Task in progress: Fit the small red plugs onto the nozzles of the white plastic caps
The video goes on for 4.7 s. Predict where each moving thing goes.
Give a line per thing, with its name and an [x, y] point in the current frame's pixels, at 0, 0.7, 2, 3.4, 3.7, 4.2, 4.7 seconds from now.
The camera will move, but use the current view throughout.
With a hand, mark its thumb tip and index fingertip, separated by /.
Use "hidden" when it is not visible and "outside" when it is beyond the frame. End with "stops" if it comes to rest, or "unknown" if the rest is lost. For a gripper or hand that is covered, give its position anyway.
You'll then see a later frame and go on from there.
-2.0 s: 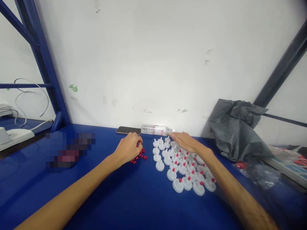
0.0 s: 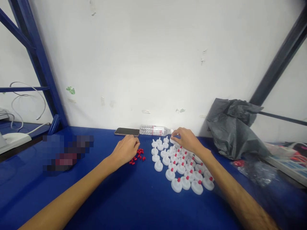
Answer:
white plastic nozzle cap: hidden hidden [182, 129] [183, 136] hidden hidden hidden
white plastic nozzle cap: hidden hidden hidden hidden [178, 130] [157, 144] [185, 135]
left hand: [137, 143]/[138, 148] [135, 148]/[137, 153] [139, 133]/[134, 143] [135, 147]/[137, 152] [138, 143]/[138, 149] [150, 143]/[146, 151] [140, 144]/[140, 150]
right hand: [172, 137]/[172, 138] [172, 136]/[173, 138] [178, 129]/[175, 127] [180, 133]/[179, 135] [175, 130]/[172, 126] [158, 144]/[152, 137] [182, 134]/[183, 134]

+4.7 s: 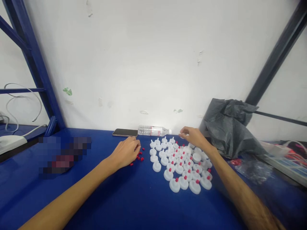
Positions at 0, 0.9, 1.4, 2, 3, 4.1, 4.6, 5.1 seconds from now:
white plastic nozzle cap: hidden hidden hidden hidden hidden hidden [163, 138] [156, 143]
left hand: [139, 145]/[138, 151] [136, 147]/[138, 151] [134, 146]/[135, 151] [143, 142]/[143, 146] [143, 138]/[139, 148] [137, 143]/[136, 150] [148, 144]/[146, 144] [148, 141]/[147, 148]
right hand: [180, 134]/[181, 134] [187, 137]/[187, 138] [184, 141]/[185, 141] [170, 136]/[170, 135] unknown

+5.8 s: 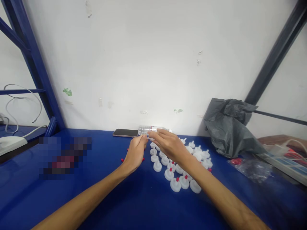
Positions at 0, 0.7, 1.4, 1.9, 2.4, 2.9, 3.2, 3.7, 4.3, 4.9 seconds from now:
white plastic nozzle cap: [152, 137] [155, 140] [179, 142] hidden hidden hidden hidden hidden hidden hidden
left hand: [146, 134]/[145, 144] [149, 135]/[146, 146] [143, 146]/[144, 151] [142, 149]/[145, 148] [141, 149]/[144, 147] [141, 149]/[143, 150] [141, 149]/[143, 150] [140, 149]/[141, 154] [139, 148]/[139, 153] [152, 148]/[148, 147]
right hand: [155, 139]/[147, 137] [154, 144]/[146, 136] [175, 137]/[176, 138] [176, 138]/[176, 140] [184, 145]/[184, 145] [187, 145]/[182, 143] [185, 144]/[180, 143] [185, 146]/[183, 148] [179, 149]/[180, 148] [159, 146]/[157, 141]

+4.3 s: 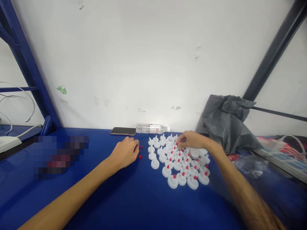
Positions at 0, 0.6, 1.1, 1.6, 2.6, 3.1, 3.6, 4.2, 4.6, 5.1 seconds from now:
white plastic nozzle cap: hidden [158, 141] [152, 142] [178, 141] hidden hidden hidden hidden hidden hidden
white plastic nozzle cap: hidden hidden hidden hidden hidden [152, 147] [154, 142] [178, 143] hidden hidden
left hand: [137, 146]/[137, 151] [149, 146]/[146, 145] [148, 142]/[143, 153] [141, 143]/[137, 151] [139, 143]/[139, 148] [148, 144]/[147, 148] [151, 139]/[147, 149] [141, 144]/[139, 150] [139, 147]/[139, 152] [139, 146]/[139, 151]
right hand: [177, 146]/[178, 146] [157, 144]/[154, 139] [151, 145]/[147, 137] [174, 137]/[177, 138] [173, 136]/[175, 137] [149, 153]/[144, 143] [151, 145]/[148, 138] [174, 138]/[176, 139] [172, 147]/[173, 149] [172, 150]/[173, 150]

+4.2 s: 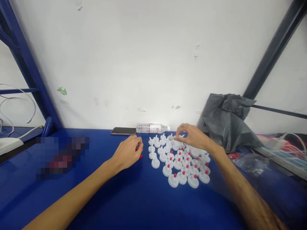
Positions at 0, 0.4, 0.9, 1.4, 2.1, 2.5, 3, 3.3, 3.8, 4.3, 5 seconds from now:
white plastic nozzle cap: hidden hidden hidden hidden [158, 150] [158, 141] [172, 151] [171, 154] hidden hidden hidden
white plastic nozzle cap: hidden hidden hidden hidden hidden hidden hidden hidden hidden [172, 147] [157, 148]
small red plug: hidden hidden hidden hidden hidden hidden [139, 181] [139, 181] [139, 181] [144, 167] [150, 149]
left hand: [141, 144]/[139, 149] [140, 147]/[139, 152] [140, 146]/[140, 151] [141, 145]/[140, 151] [152, 148]/[149, 152] [149, 140]/[143, 153] [152, 155]/[152, 156] [152, 156]/[153, 156] [149, 152]/[149, 153] [151, 169]/[144, 170] [154, 152]/[148, 155]
right hand: [174, 138]/[177, 139] [172, 146]/[173, 148] [173, 149]/[173, 149] [171, 155]/[170, 153] [150, 154]/[152, 147] [160, 142]/[157, 138] [169, 148]/[170, 149] [169, 153]/[170, 156] [171, 154]/[169, 154] [170, 145]/[170, 145] [155, 152]/[156, 148]

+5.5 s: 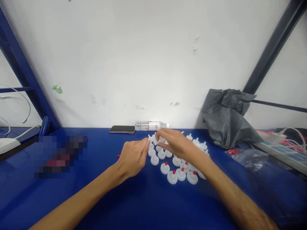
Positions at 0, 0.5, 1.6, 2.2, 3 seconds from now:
white plastic nozzle cap: [160, 141] [173, 156] hidden hidden hidden
white plastic nozzle cap: hidden hidden hidden [156, 148] [165, 163]
small red plug: hidden hidden [138, 153] [149, 151] hidden
left hand: [147, 142]/[143, 153] [139, 152]/[138, 155] [141, 149]/[141, 154] [151, 151]/[148, 152] [141, 153]/[140, 156]
right hand: [158, 144]/[158, 141] [169, 155]/[170, 155] [165, 171]/[163, 165] [153, 153]/[152, 147] [160, 164]/[162, 163]

